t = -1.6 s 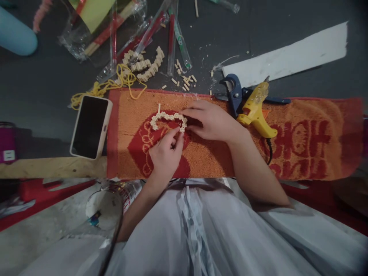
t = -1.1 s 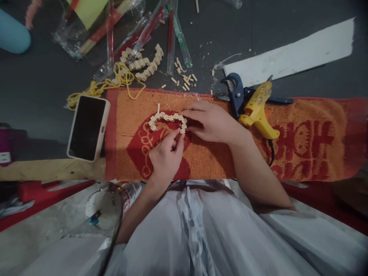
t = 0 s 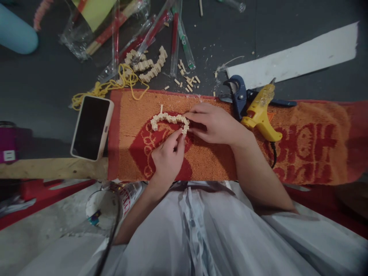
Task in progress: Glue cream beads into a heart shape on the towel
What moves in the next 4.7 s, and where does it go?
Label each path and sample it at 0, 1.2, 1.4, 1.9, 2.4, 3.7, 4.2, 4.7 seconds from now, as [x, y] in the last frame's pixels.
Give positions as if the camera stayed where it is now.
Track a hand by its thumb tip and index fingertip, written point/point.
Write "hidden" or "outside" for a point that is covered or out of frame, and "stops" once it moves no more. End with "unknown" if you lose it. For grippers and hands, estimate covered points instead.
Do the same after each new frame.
curved chain of glued cream beads: [172, 120] [172, 120] [172, 120] [172, 121] [172, 122] [184, 121] stops
left hand: [181, 136]/[181, 130] [182, 136]/[181, 129] [183, 137]/[180, 130] [183, 137]/[182, 132] [157, 143]/[156, 133] [168, 136]/[173, 117] stops
right hand: [189, 129]/[182, 125] [190, 128]/[181, 122] [189, 129]/[181, 120] [189, 127]/[181, 123] [186, 139]/[181, 117] [196, 137]/[192, 119] [194, 138]/[191, 118] [193, 138]/[189, 118]

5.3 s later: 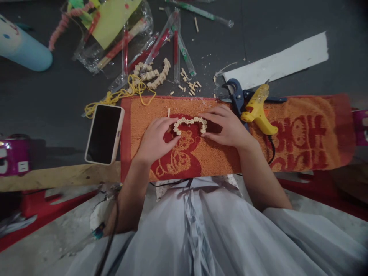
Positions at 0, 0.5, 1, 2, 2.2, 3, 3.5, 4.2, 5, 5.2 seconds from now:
left hand: [177, 136]/[178, 120] [194, 137]/[190, 133] [203, 134]/[197, 133] [203, 133]/[198, 136] [202, 133]/[198, 134] [202, 134]/[199, 134] [201, 133]/[198, 133] [203, 133]/[199, 135] [204, 138]/[197, 133] [194, 144]/[192, 139]
right hand: [200, 135]/[195, 116] [208, 133]/[195, 116] [207, 128]/[195, 116] [206, 127]/[195, 117] [206, 127]/[195, 117] [206, 127]/[195, 119] [207, 127]/[195, 117] [207, 127]/[197, 119] [206, 134]/[199, 116] [201, 137]/[201, 116]

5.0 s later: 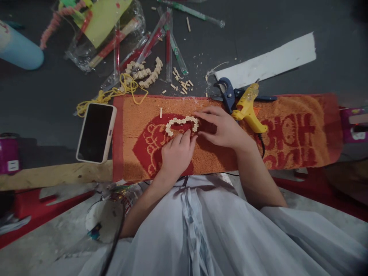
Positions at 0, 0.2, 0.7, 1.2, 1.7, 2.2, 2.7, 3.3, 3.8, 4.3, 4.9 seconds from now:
curved chain of glued cream beads: [182, 122] [182, 122] [182, 121] [182, 121] [182, 122] [182, 120] [176, 113] stops
left hand: [195, 137]/[189, 132] [184, 142]/[184, 138] [151, 137]/[152, 132] [168, 141]/[163, 124] [171, 138]/[170, 127] [170, 137]/[169, 126] [166, 130]/[164, 118] stops
right hand: [198, 133]/[191, 115] [193, 136]/[193, 115] [191, 132]/[192, 119] [191, 133]/[191, 117] [194, 132]/[190, 117] [193, 130]/[189, 116] [190, 123]/[184, 107] stops

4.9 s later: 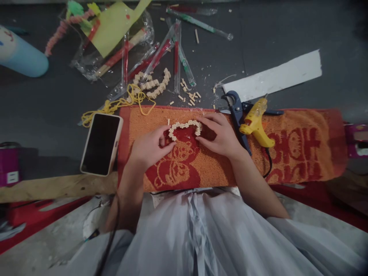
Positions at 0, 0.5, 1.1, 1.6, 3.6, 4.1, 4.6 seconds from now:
left hand: [173, 144]/[171, 129] [163, 136]/[165, 127] [157, 132]/[161, 125] [155, 131]/[159, 121] stops
right hand: [197, 138]/[194, 117] [211, 133]/[200, 110] [211, 129]/[198, 115] [209, 128]/[195, 115] unknown

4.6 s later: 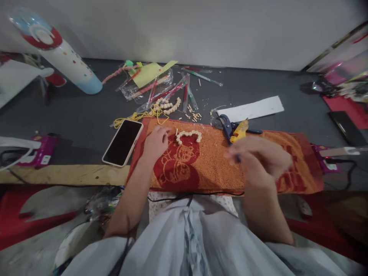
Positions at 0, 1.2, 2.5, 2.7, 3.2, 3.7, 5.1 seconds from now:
left hand: [165, 135]/[171, 131] [165, 135]/[170, 133] [167, 139]/[177, 133] [168, 140]/[179, 131] [168, 142]/[181, 131] [167, 141]/[179, 131] [166, 142]/[175, 141]

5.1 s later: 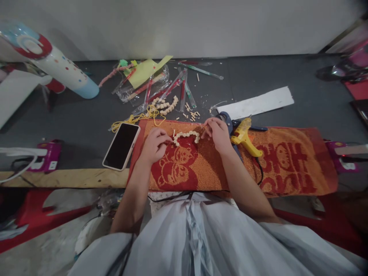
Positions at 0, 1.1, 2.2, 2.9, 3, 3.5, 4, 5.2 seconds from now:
left hand: [163, 144]/[172, 143] [175, 147]/[173, 132] [178, 146]/[176, 135] stops
right hand: [206, 118]/[205, 126] [198, 143]/[196, 131] [196, 145]/[194, 133] [199, 145]/[194, 134] [199, 144]/[193, 133] [198, 144]/[193, 132] [199, 145]/[193, 133] [204, 144]/[193, 127]

